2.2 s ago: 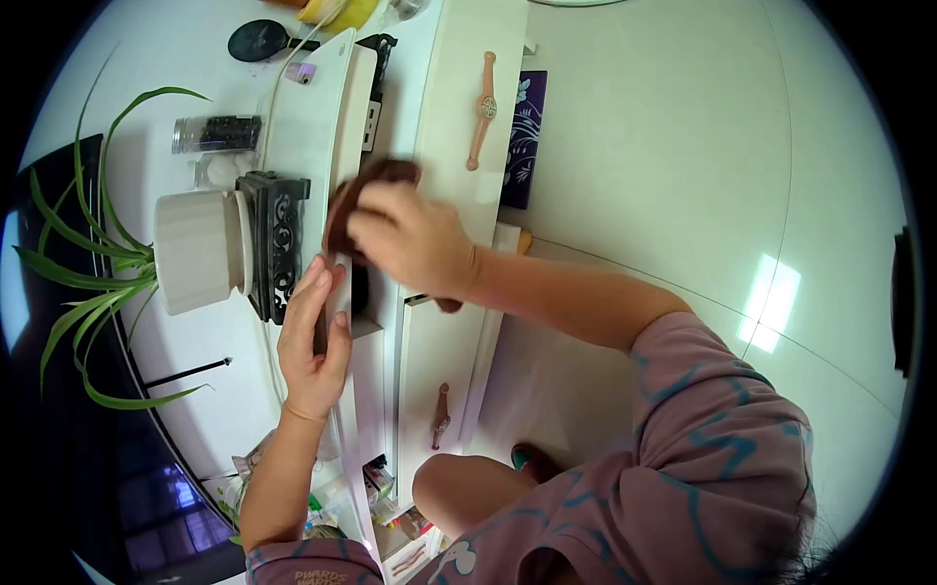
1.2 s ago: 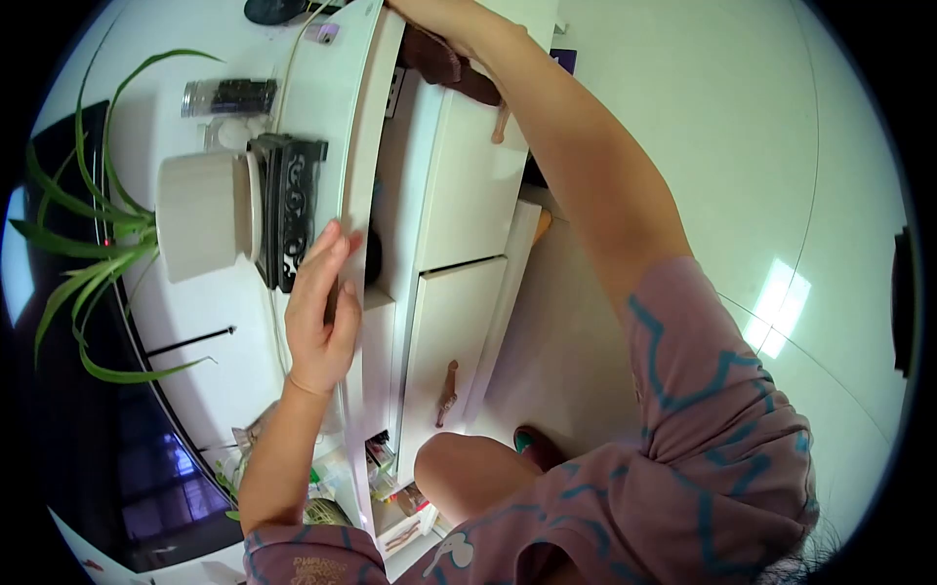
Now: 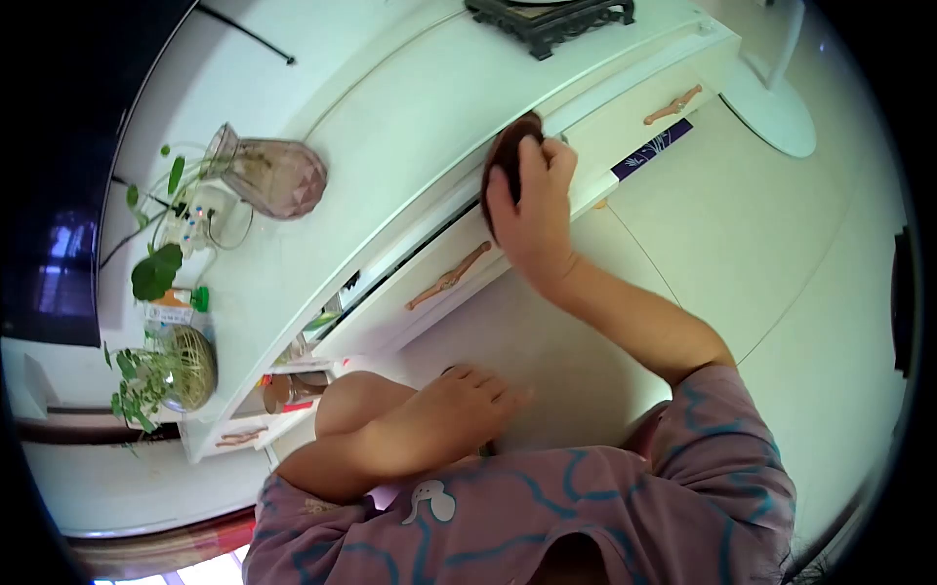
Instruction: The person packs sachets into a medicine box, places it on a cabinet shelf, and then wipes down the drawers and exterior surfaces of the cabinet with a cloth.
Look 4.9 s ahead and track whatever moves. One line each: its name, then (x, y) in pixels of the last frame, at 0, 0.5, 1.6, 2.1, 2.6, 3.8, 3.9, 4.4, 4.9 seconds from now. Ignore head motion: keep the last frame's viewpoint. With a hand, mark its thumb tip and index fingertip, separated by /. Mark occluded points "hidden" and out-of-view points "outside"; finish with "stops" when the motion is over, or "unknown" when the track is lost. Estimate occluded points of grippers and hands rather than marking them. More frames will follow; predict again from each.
dark brown cleaning cloth: (509, 164) (345, 306) (314, 270) (314, 283) (306, 307) (396, 196) (437, 163) (688, 134) (594, 152)
left hand: (491, 440)/(525, 401) (492, 448)/(523, 427) (491, 442)/(508, 420) (494, 445)/(507, 431) (481, 448)/(494, 433) (522, 440)/(559, 416) (526, 438)/(566, 414) (493, 159)/(514, 82) (507, 138)/(536, 72)
right hand: (495, 174)/(520, 144) (343, 339)/(332, 320) (315, 293)/(335, 273) (290, 285)/(298, 271) (266, 296)/(269, 298) (387, 257)/(374, 245) (431, 225)/(419, 213) (697, 104)/(699, 90) (587, 149)/(581, 141)

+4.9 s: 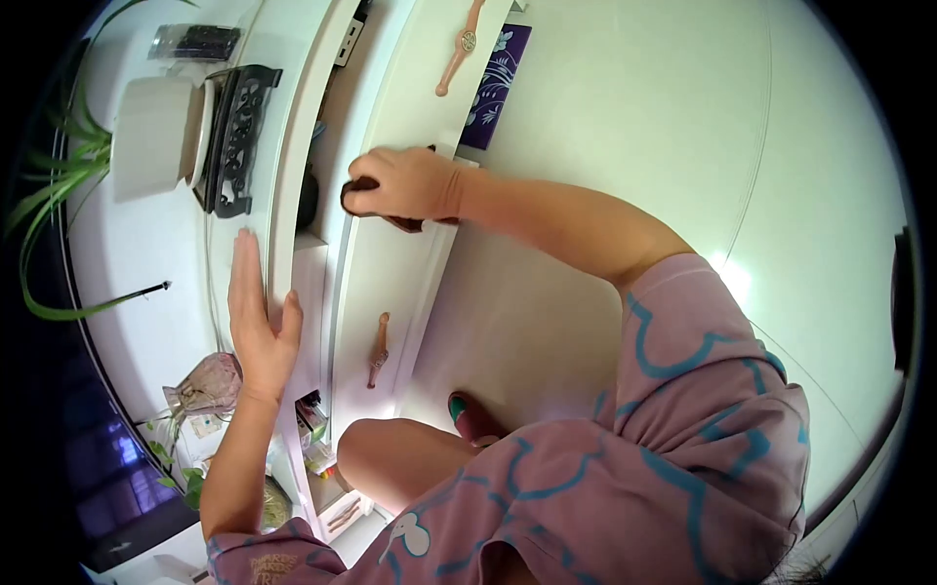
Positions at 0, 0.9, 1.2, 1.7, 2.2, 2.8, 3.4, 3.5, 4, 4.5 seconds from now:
dark brown cleaning cloth: (384, 202) (422, 171) (479, 93) (458, 134) (445, 204) (441, 228) (423, 317) (394, 320) (412, 233) (378, 325)
left hand: (284, 295)/(251, 235) (289, 291)/(247, 238) (293, 287)/(249, 235) (286, 291)/(249, 236) (284, 293)/(252, 237) (285, 291)/(251, 240) (291, 308)/(245, 265) (290, 313)/(244, 269) (295, 303)/(246, 261) (294, 297)/(248, 259)
right hand: (376, 206)/(362, 206) (433, 182)/(420, 171) (490, 54)/(498, 38) (450, 145)/(463, 122) (453, 220)/(458, 207) (436, 237)/(444, 225) (411, 302)/(417, 290) (379, 311)/(388, 299) (405, 219)/(420, 200) (370, 312)/(370, 295)

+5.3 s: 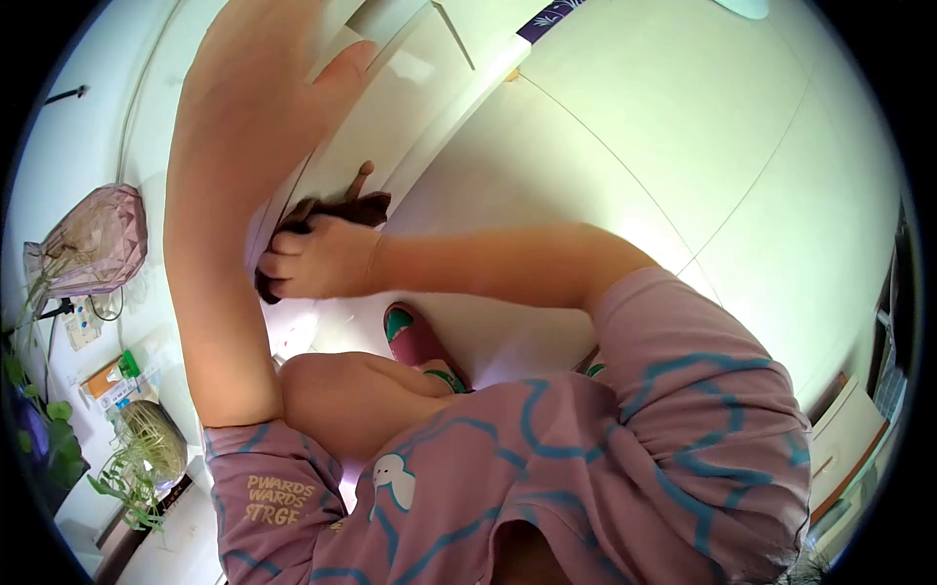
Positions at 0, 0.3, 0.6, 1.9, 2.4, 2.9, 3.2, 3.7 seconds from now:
dark brown cleaning cloth: (322, 231) (409, 98) (469, 81) (409, 237) (488, 68) (446, 130) (418, 194) (396, 96)
left hand: (374, 50)/outside (340, 51)/outside (337, 50)/outside (353, 46)/outside (345, 45)/outside (347, 43)/outside (358, 46)/outside (355, 26)/outside
right hand: (296, 282)/(286, 282) (410, 108)/(402, 98) (469, 73)/(487, 60) (388, 201)/(398, 176) (473, 92)/(492, 69) (445, 164)/(445, 142) (410, 161)/(411, 144) (394, 104)/(400, 75)

